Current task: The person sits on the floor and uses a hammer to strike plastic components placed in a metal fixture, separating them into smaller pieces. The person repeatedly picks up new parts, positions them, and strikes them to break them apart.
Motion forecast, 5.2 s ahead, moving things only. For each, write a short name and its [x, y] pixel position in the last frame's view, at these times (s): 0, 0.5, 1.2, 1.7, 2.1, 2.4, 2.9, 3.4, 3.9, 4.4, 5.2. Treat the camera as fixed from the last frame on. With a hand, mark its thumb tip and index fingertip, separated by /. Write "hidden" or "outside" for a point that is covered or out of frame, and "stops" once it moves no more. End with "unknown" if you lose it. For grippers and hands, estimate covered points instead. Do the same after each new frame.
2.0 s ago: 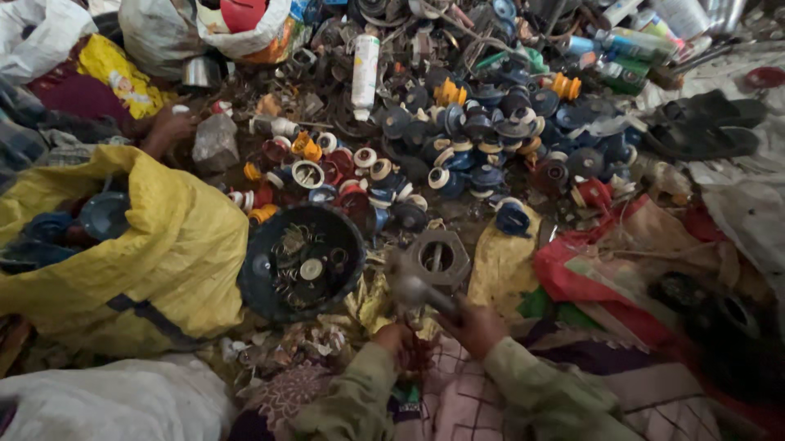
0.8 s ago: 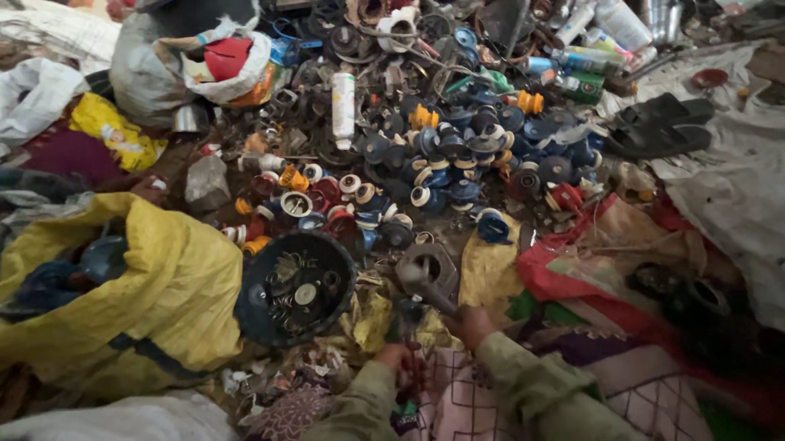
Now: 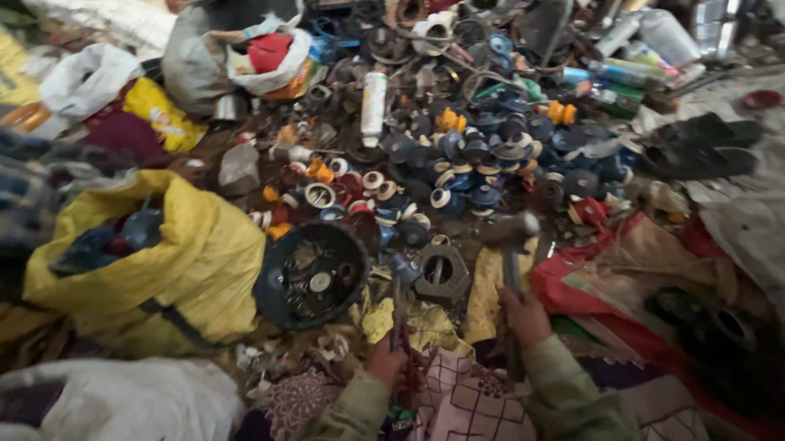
hammer: [510, 263] [517, 303] [541, 320] [543, 336] [549, 339] [549, 337] [534, 331] [545, 337] [546, 333] [555, 328] [558, 328]
red-handled pliers: [400, 325] [264, 287] [342, 328] [364, 355] [382, 376] [382, 376] [382, 376] [382, 376] [382, 376] [382, 376] hidden
broken blue plastic shell: [404, 268] [222, 224] hidden hidden hidden hidden hidden hidden hidden hidden hidden
left hand: [411, 348]/[417, 321] [319, 330]/[322, 310] [360, 339]/[359, 332] [408, 365]/[405, 353] [527, 383]/[517, 372] outside/[552, 436] [460, 348]/[447, 332] [466, 341]/[456, 337] [494, 340]/[490, 337] [507, 336]/[509, 328] [453, 297]/[446, 286]
right hand: [501, 288]/[499, 301] [485, 314]/[487, 316] [545, 308]/[540, 295] [541, 301]/[547, 297] [550, 293]/[553, 297] [540, 288]/[544, 290] [527, 286]/[530, 288] [516, 290]/[517, 293] [529, 277]/[533, 281] [533, 271]/[533, 273] [533, 270]/[534, 272]

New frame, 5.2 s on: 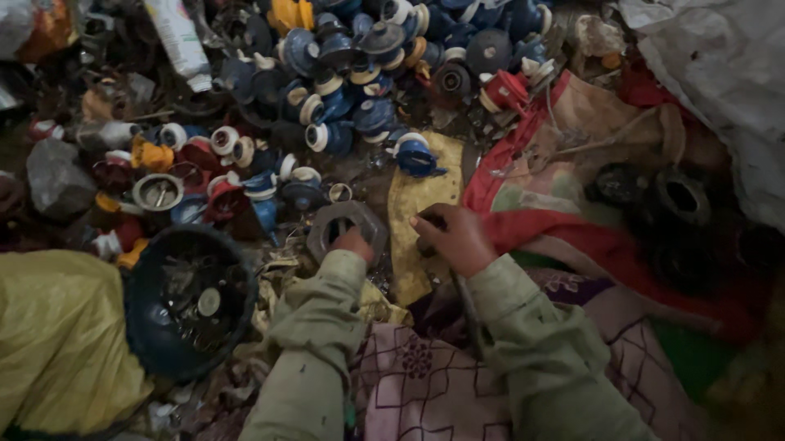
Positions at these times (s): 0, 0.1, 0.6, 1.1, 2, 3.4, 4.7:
left hand: [366, 247]/[357, 234] [373, 244]/[360, 230] [377, 246]/[347, 225] [377, 254]/[352, 230] [370, 265]/[351, 232] [385, 238]/[347, 225] [338, 252]/[327, 243]

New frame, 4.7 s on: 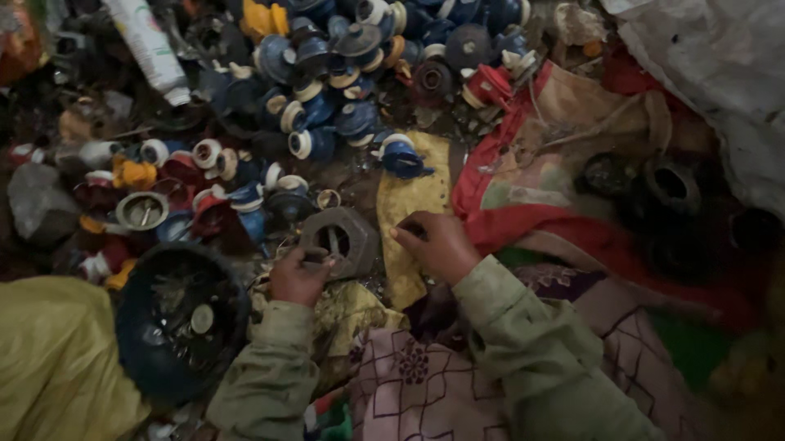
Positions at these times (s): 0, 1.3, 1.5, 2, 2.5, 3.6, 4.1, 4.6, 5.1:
hammer: hidden [455, 300] [455, 300] [448, 289] [463, 293] hidden hidden [435, 269] [435, 269]
thin white plastic ring: [328, 198] [328, 198] [328, 198] [328, 198] [328, 198] [338, 199] [275, 239] [369, 346] [356, 341]
small white plastic pieces: hidden hidden hidden hidden hidden hidden [272, 244] [353, 346] [335, 341]
left hand: [330, 262]/[320, 254] [379, 324]/[370, 317] [377, 324]/[373, 316] [274, 305]/[262, 303] [232, 298]/[224, 297] [331, 199]/[328, 187] [256, 282]/[263, 242] [322, 367]/[326, 352] [330, 353]/[325, 333]
right hand: [394, 233]/[405, 227] [395, 237]/[403, 235] [396, 238]/[404, 237] [398, 240]/[404, 238] [409, 242]/[416, 236] [404, 234]/[412, 232] [394, 237]/[399, 239] [359, 293]/[331, 325] [356, 278]/[320, 309]

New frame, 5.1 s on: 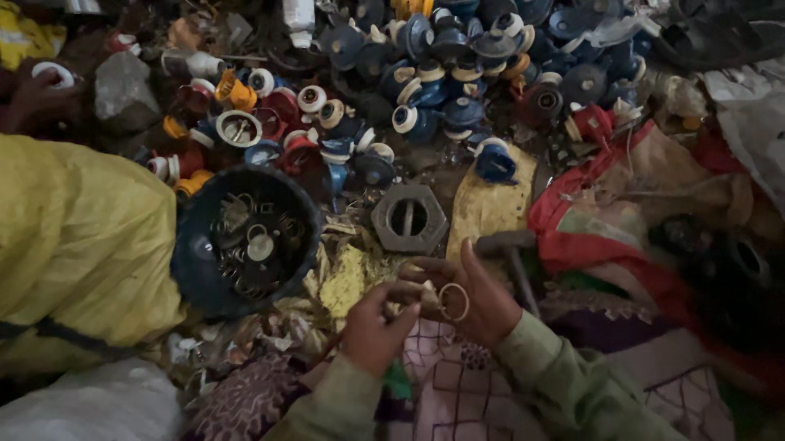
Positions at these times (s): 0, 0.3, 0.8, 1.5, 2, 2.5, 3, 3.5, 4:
thin white plastic ring: [454, 301] [461, 297] [462, 288] [462, 301] [459, 301] [462, 302] [463, 303] [473, 293] [413, 325]
small white plastic pieces: [424, 298] [394, 318] [399, 312] [413, 310] [432, 315] [432, 320] [431, 321] [410, 326] [408, 331]
left hand: [417, 308]/[412, 289] [390, 321]/[400, 286] [383, 296]/[401, 285] [416, 306]/[407, 304] [412, 302]/[419, 299] [414, 312]/[416, 301] [411, 313]/[414, 300] [407, 304]/[421, 307] [399, 291]/[426, 306]
right hand: [470, 243]/[413, 265] [478, 233]/[413, 256] [481, 227]/[418, 246] [481, 234]/[418, 257] [478, 237]/[419, 256] [479, 238]/[421, 255] [482, 236]/[421, 254] [477, 269]/[437, 237] [477, 252]/[451, 228]

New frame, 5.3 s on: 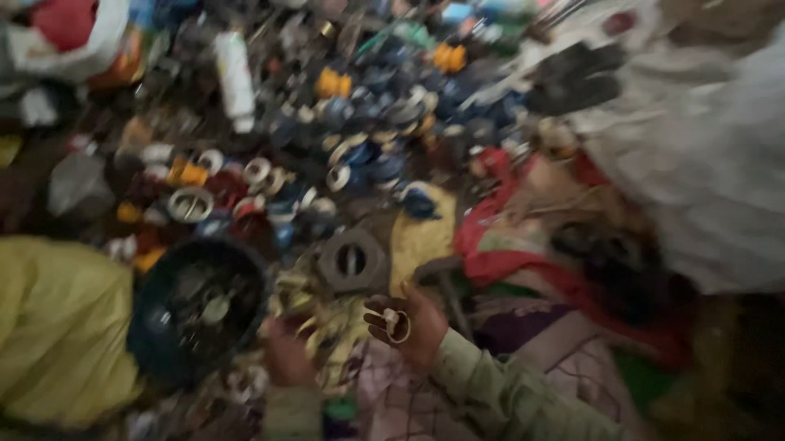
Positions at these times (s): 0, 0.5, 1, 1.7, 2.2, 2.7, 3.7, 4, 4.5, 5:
blue plastic lid with white neck: [418, 202] [418, 202] [418, 202] [418, 202] [418, 202] [418, 202] [404, 193] [398, 199] [374, 203] [374, 203]
thin white plastic ring: [397, 327] [575, 329] hidden hidden hidden hidden hidden hidden hidden hidden
small white plastic pieces: [391, 318] [577, 324] hidden hidden hidden hidden hidden hidden hidden hidden
small blue plastic shard: hidden hidden hidden hidden hidden hidden [245, 310] [261, 308] [281, 301] [281, 306]
right hand: [409, 282]/[376, 297] [616, 289]/[568, 285] [596, 218]/[632, 186] [603, 257]/[556, 255] [502, 236]/[493, 233] [393, 233]/[386, 215] [405, 195]/[417, 192] [439, 181]/[442, 183] [414, 180]/[417, 169] [423, 190]/[424, 186]

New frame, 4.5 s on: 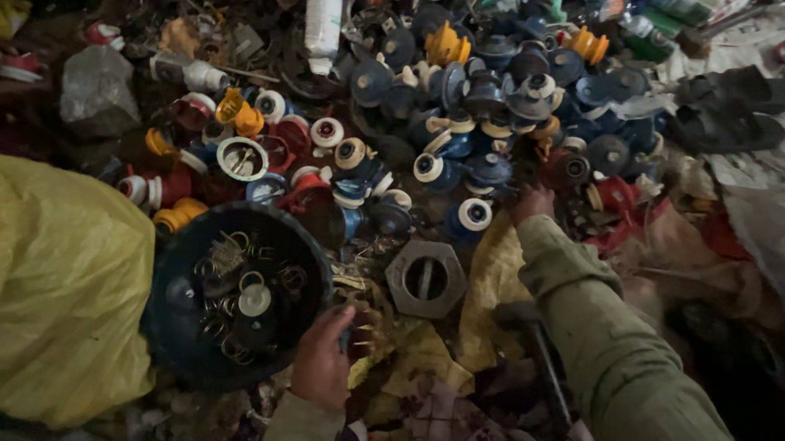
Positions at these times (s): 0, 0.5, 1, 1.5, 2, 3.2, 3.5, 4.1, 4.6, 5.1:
small blue plastic shard: [345, 338] [343, 342] [305, 330] [296, 330] [288, 327] [292, 323] [308, 320] [296, 334] [290, 331] [302, 331]
left hand: [342, 322]/[359, 306] [338, 308]/[360, 306] [274, 310]/[307, 300] [260, 307]/[300, 300] [254, 302]/[293, 294] [262, 298]/[297, 290] [273, 301]/[310, 294] [276, 302]/[304, 307] [266, 302]/[295, 306] [272, 302]/[307, 307]
right hand: [509, 195]/[517, 182] [526, 216]/[527, 210] [430, 264]/[441, 241] [379, 252]/[385, 245] [375, 241]/[375, 234] [362, 231]/[368, 220] [339, 282]/[327, 258] [487, 345]/[487, 327] [565, 298]/[572, 287] [471, 375]/[472, 367]

